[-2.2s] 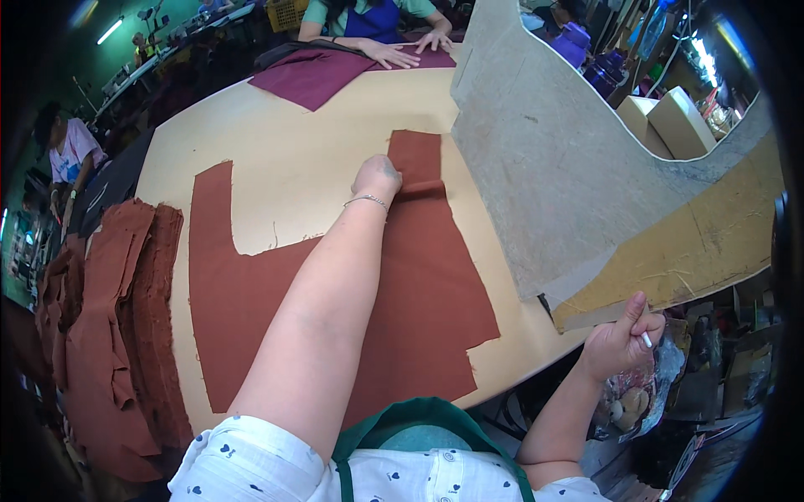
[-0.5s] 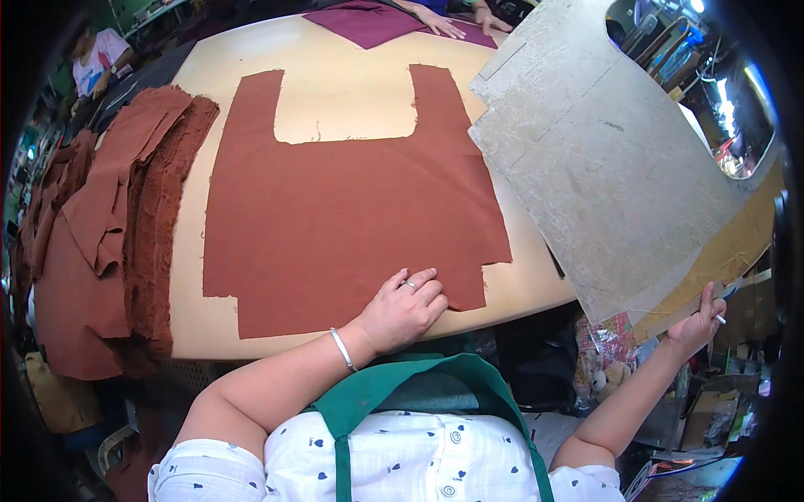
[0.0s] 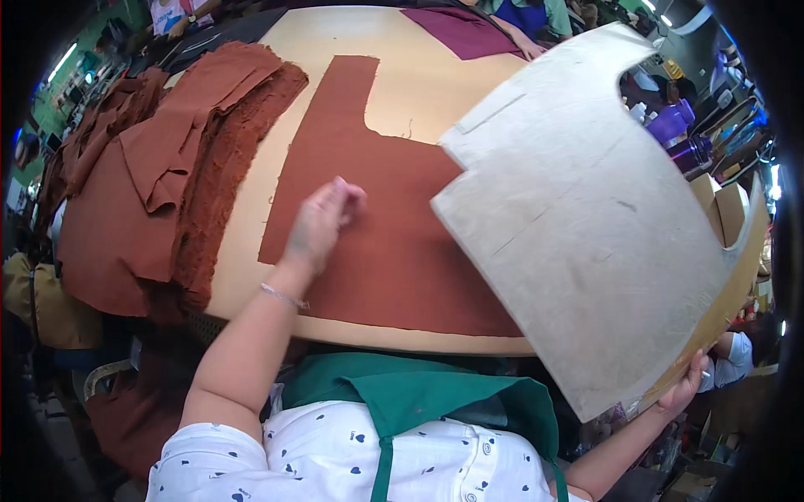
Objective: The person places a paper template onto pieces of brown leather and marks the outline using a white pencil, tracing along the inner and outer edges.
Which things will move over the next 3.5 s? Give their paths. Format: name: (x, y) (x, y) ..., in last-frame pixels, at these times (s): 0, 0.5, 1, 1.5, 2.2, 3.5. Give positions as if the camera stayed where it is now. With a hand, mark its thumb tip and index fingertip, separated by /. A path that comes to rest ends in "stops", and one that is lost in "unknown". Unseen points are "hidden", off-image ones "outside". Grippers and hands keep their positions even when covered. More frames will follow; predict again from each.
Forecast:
grey U-shaped paper template: (590, 232) (423, 220) (414, 212) (423, 224) (418, 207) (501, 191)
brown U-shaped leather piece: (396, 232) (396, 232) (396, 232) (396, 232) (396, 232) (323, 161)
short white pencil: (706, 374) (641, 293) (557, 220) (578, 314) (584, 262) (706, 250)
left hand: (338, 177)/(361, 192) (271, 173)/(271, 151) (294, 192)/(284, 163) (245, 284)/(234, 241) (280, 203)/(270, 203) (355, 284)/(340, 236)
right hand: (697, 351)/(700, 333) (573, 239)/(591, 252) (543, 218)/(553, 228) (555, 315)/(576, 311) (566, 254)/(578, 266) (680, 242)/(682, 234)

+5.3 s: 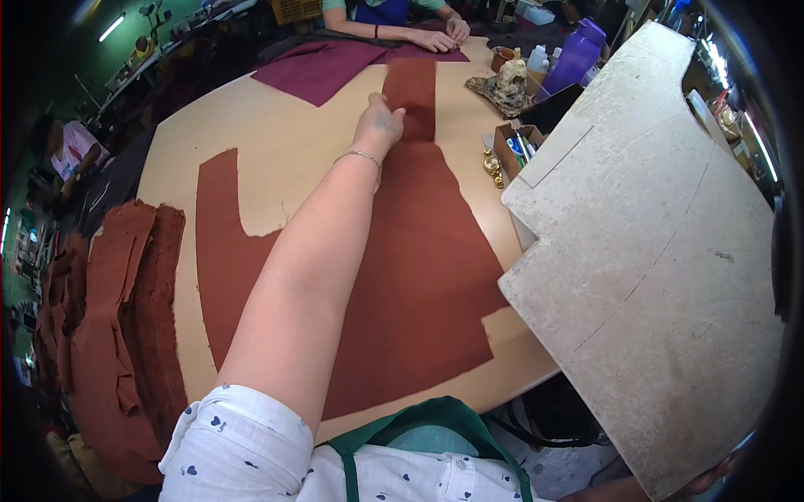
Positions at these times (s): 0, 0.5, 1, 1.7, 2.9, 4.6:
grey U-shaped paper template: hidden (645, 264) (671, 244) (678, 248) (344, 319) (319, 308)
brown U-shaped leather piece: (383, 282) (347, 289) (346, 280) (343, 280) (318, 215) (318, 215)
left hand: (404, 111)/(385, 99) (429, 404)/(432, 369) (244, 367)/(225, 347) (233, 360)/(216, 349) (167, 342)/(190, 311) (226, 389)/(208, 374)

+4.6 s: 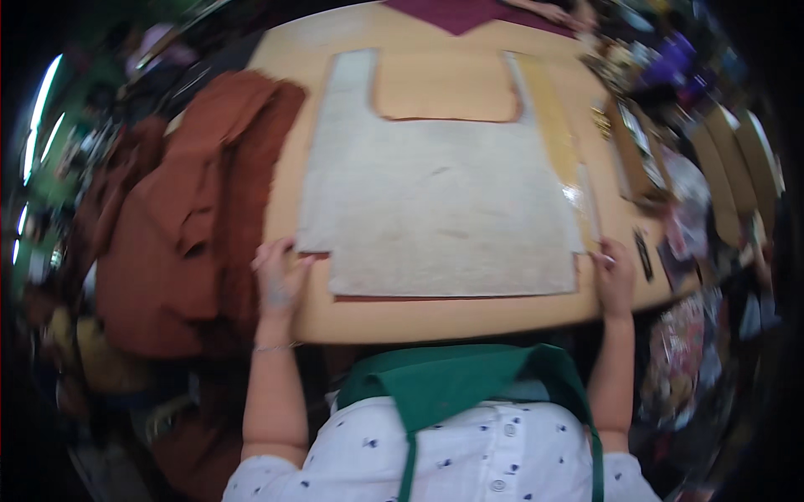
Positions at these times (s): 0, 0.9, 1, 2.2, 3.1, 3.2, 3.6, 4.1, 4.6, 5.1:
grey U-shaped paper template: (446, 188) (434, 198) (434, 199) (458, 194) (453, 196) (452, 195) (453, 196) (455, 200) (430, 193) (427, 200)
short white pencil: (605, 259) (612, 251) (613, 251) (604, 198) (598, 204) (597, 204) (598, 207) (612, 206) (618, 206) (620, 206)
left hand: (309, 259)/(294, 239) (308, 257)/(302, 243) (308, 258)/(302, 243) (332, 219)/(307, 200) (327, 210)/(310, 195) (324, 207)/(306, 193) (323, 214)/(300, 189) (322, 213)/(303, 186) (328, 214)/(306, 182) (332, 214)/(308, 183)
right hand: (594, 250)/(602, 237) (603, 246)/(608, 231) (602, 246)/(608, 231) (585, 194)/(598, 204) (582, 200)/(595, 208) (582, 199)/(595, 207) (581, 201)/(593, 205) (587, 202)/(592, 196) (596, 205)/(596, 194) (600, 205)/(603, 204)

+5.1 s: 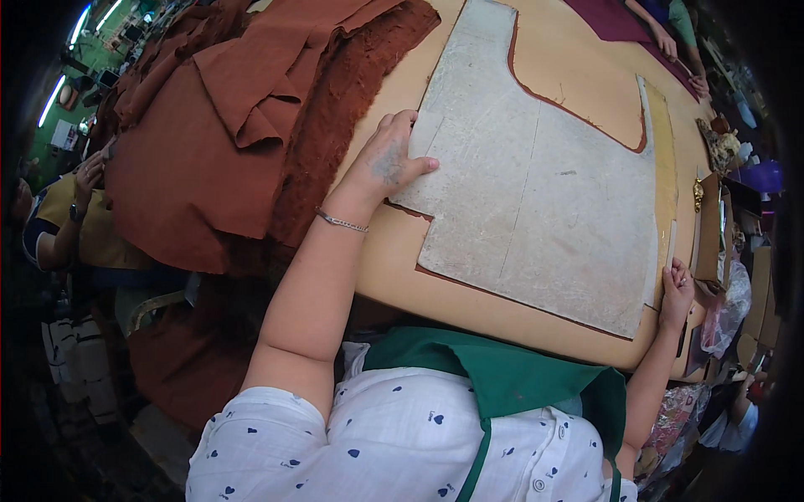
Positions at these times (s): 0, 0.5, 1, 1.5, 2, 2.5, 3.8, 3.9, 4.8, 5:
short white pencil: (682, 276) (681, 278) (676, 280) (615, 259) (480, 224) (400, 206) (433, 277) (463, 286) (613, 334) (650, 343)
left hand: (430, 157)/(414, 113) (425, 160)/(408, 117) (430, 168)/(413, 125) (404, 152)/(400, 120) (403, 182)/(393, 141) (406, 182)/(397, 143) (428, 251)/(425, 176) (425, 253)/(425, 175) unknown
right hand: (667, 265)/(669, 265) (665, 264)/(670, 268) (662, 268)/(668, 272) (676, 270)/(680, 281) (464, 223)/(466, 217) (410, 209)/(414, 203) (451, 280)/(459, 279) (478, 291)/(488, 290) (624, 333)/(628, 334) (652, 343)/(653, 347)

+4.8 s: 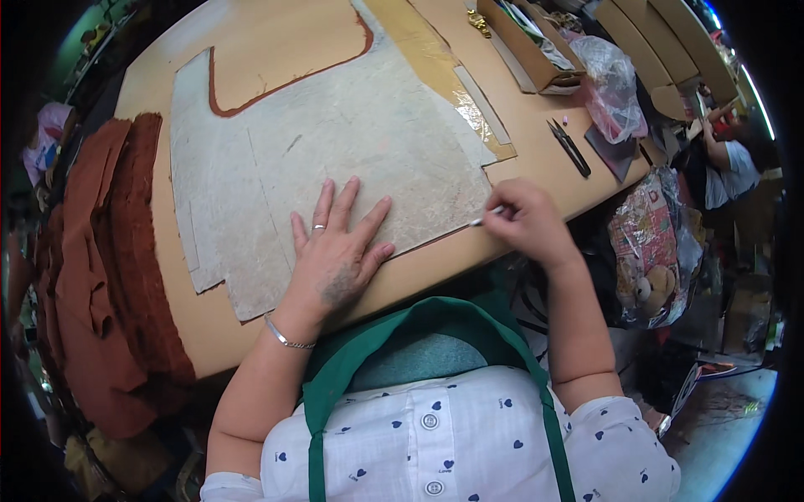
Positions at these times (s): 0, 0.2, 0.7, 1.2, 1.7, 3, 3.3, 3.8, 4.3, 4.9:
short white pencil: (479, 222) (536, 193) (505, 175) (192, 242) (198, 251) (185, 166) (189, 125) (187, 170) (197, 248) (204, 255)
right hand: (490, 211)/(496, 208) (538, 192)/(543, 193) (506, 171)/(512, 164) (181, 234)/(193, 221) (196, 266)/(203, 244) (177, 160)/(187, 148) (179, 122)/(189, 110) (179, 159)/(191, 154) (186, 247)/(201, 225) (195, 250)/(202, 227)

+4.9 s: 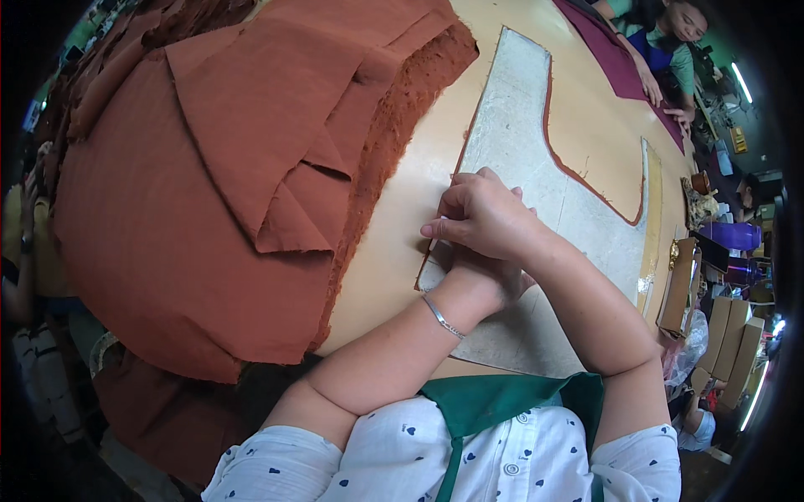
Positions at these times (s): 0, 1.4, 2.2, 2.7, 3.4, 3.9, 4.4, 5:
short white pencil: (433, 243) (564, 152) (574, 160) (513, 26) (522, 39) (555, 61) (546, 88) (589, 161)
left hand: (527, 250)/(527, 203) (531, 260)/(521, 204) (536, 70)/(524, 54) (540, 71)/(530, 52) (541, 72)/(530, 51) (538, 69)/(528, 50) stops
right hand: (430, 230)/(456, 218) (570, 147)/(569, 153) (579, 156)/(581, 156) (515, 23)/(517, 24) (529, 38)/(530, 34) (561, 59)/(563, 59) (552, 88)/(555, 89) (593, 163)/(589, 164)

